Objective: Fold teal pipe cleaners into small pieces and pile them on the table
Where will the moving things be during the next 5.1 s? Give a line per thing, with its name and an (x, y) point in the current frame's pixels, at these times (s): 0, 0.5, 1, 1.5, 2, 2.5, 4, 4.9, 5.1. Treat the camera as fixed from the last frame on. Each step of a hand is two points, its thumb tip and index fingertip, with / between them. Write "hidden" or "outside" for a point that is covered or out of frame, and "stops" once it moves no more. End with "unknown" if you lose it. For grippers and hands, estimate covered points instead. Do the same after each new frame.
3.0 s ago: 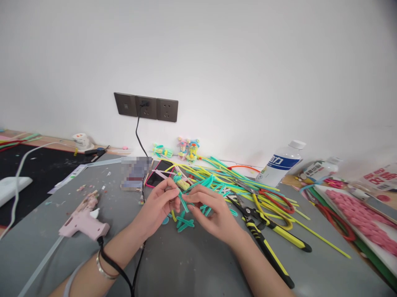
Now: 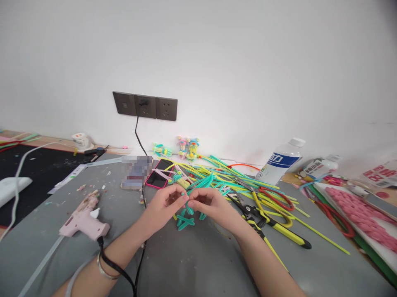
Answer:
folded teal pipe cleaner: (188, 205) (188, 202) (199, 184) (199, 184) (191, 195) (190, 197) hidden hidden (185, 196)
folded teal pipe cleaner: (185, 220) (185, 220) (185, 219) (191, 193) (186, 196) (186, 197) (183, 221) stops
left hand: (191, 195)/(187, 202) (190, 193)/(188, 202) (194, 230)/(189, 221) (187, 197)/(188, 197) (188, 192)/(184, 190) (188, 194)/(184, 191) (184, 197)/(184, 190) (186, 205)/(188, 200) (179, 195)/(182, 190)
right hand: (186, 202)/(189, 209) (188, 201)/(195, 210) (197, 186)/(203, 195) (196, 185)/(200, 192) (189, 194)/(193, 201) (188, 197)/(193, 203) (189, 217)/(186, 221) (201, 182)/(208, 193) (193, 197)/(191, 200)

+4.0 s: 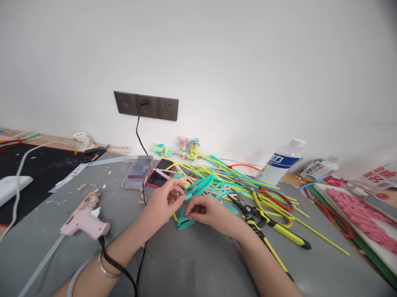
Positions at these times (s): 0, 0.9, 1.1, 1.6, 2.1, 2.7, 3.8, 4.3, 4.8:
folded teal pipe cleaner: (181, 215) (181, 215) (181, 215) (182, 212) (186, 212) (183, 216) (189, 201) stops
left hand: (185, 197)/(185, 190) (187, 205)/(188, 199) (180, 195)/(183, 189) (180, 193)/(184, 187) (186, 204)/(183, 207) (185, 200)/(182, 209) (189, 201)/(188, 201) (192, 197)/(190, 202) (191, 198)/(192, 201)
right hand: (189, 217)/(186, 221) (202, 181)/(208, 193) (194, 197)/(192, 199) (190, 209)/(188, 212) (204, 191)/(199, 191) (195, 212)/(194, 215) (187, 203)/(191, 204) (187, 204)/(192, 212) (188, 201)/(193, 211)

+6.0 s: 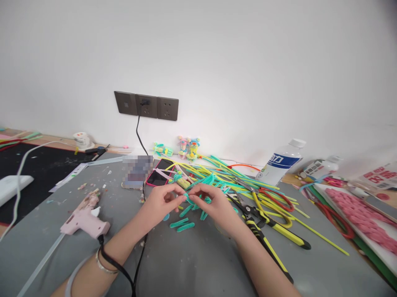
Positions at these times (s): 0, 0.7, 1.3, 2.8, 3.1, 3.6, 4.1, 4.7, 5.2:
folded teal pipe cleaner: (188, 198) (187, 196) (191, 191) (196, 191) (195, 191) (194, 187) (197, 189) (188, 194) (188, 196)
left hand: (186, 198)/(185, 201) (181, 199)/(183, 202) (182, 187)/(179, 191) (192, 206)/(185, 204) (193, 205)/(184, 202) (181, 190)/(167, 191) (193, 204)/(190, 199) (192, 199)/(187, 198) (192, 200)/(185, 204)
right hand: (190, 196)/(189, 200) (194, 199)/(195, 205) (202, 181)/(205, 188) (200, 184)/(198, 181) (202, 182)/(201, 181) (210, 178)/(211, 180) (201, 181)/(202, 188) (187, 194)/(188, 194) (194, 196)/(192, 200)

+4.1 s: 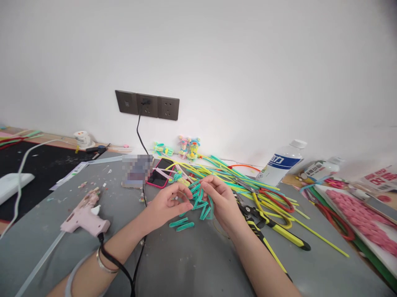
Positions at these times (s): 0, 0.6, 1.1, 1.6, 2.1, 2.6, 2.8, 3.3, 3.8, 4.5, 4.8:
folded teal pipe cleaner: (196, 189) (187, 194) (187, 195) (187, 198) (187, 205) (190, 207) (191, 206) (191, 206) (191, 207) (188, 200) (189, 198)
left hand: (193, 204)/(189, 198) (191, 198)/(187, 198) (191, 199)/(185, 203) (192, 195)/(186, 210) (190, 195)/(179, 209) (192, 198)/(182, 214) (190, 193)/(184, 209) (190, 196)/(182, 206) (190, 196)/(181, 206) (186, 190)/(182, 201) (186, 189)/(183, 201)
right hand: (201, 181)/(201, 187) (186, 194)/(187, 194) (193, 196)/(191, 199) (191, 197)/(188, 201) (190, 196)/(187, 200) (191, 196)/(188, 201) (191, 194)/(187, 200) (192, 195)/(188, 197) (192, 197)/(189, 200) (191, 196)/(183, 195) (186, 200)/(182, 195)

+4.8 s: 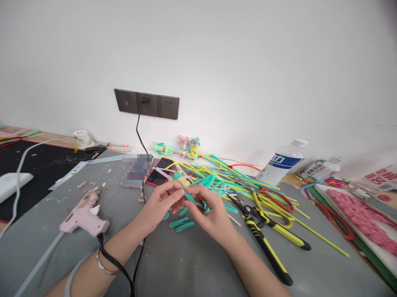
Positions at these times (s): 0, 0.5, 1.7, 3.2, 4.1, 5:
folded teal pipe cleaner: (190, 198) (187, 197) (184, 194) (185, 193) (185, 198) (199, 195)
left hand: (186, 189)/(183, 201) (183, 189)/(179, 200) (181, 186)/(174, 196) (183, 185)/(178, 200) (189, 200)/(188, 198) (187, 195)/(184, 194)
right hand: (186, 200)/(183, 195) (189, 198)/(180, 192) (188, 200)/(176, 184) (190, 196)/(177, 192) (191, 196)/(193, 206) (190, 196)/(193, 195)

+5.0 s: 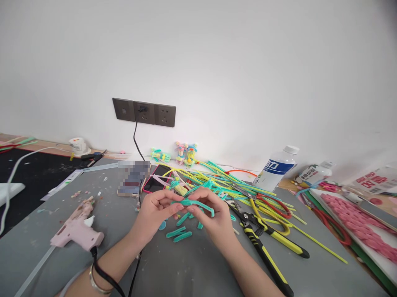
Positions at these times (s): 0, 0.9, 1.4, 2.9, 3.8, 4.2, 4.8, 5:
folded teal pipe cleaner: (196, 204) (192, 204) (184, 211) (184, 204) (185, 203) (186, 203) (184, 200) (185, 200)
left hand: (185, 203)/(182, 203) (193, 217)/(183, 223) (187, 206)/(177, 215) (180, 198)/(178, 204) (182, 202)/(181, 202) (184, 205)/(180, 207) (181, 197)/(174, 201) (181, 200)/(176, 204)
right hand: (188, 205)/(190, 204) (187, 208)/(189, 213) (188, 203)/(189, 208) (188, 200)/(191, 207) (187, 203)/(190, 210) (188, 203)/(192, 210) (191, 202)/(193, 207) (187, 207)/(189, 210)

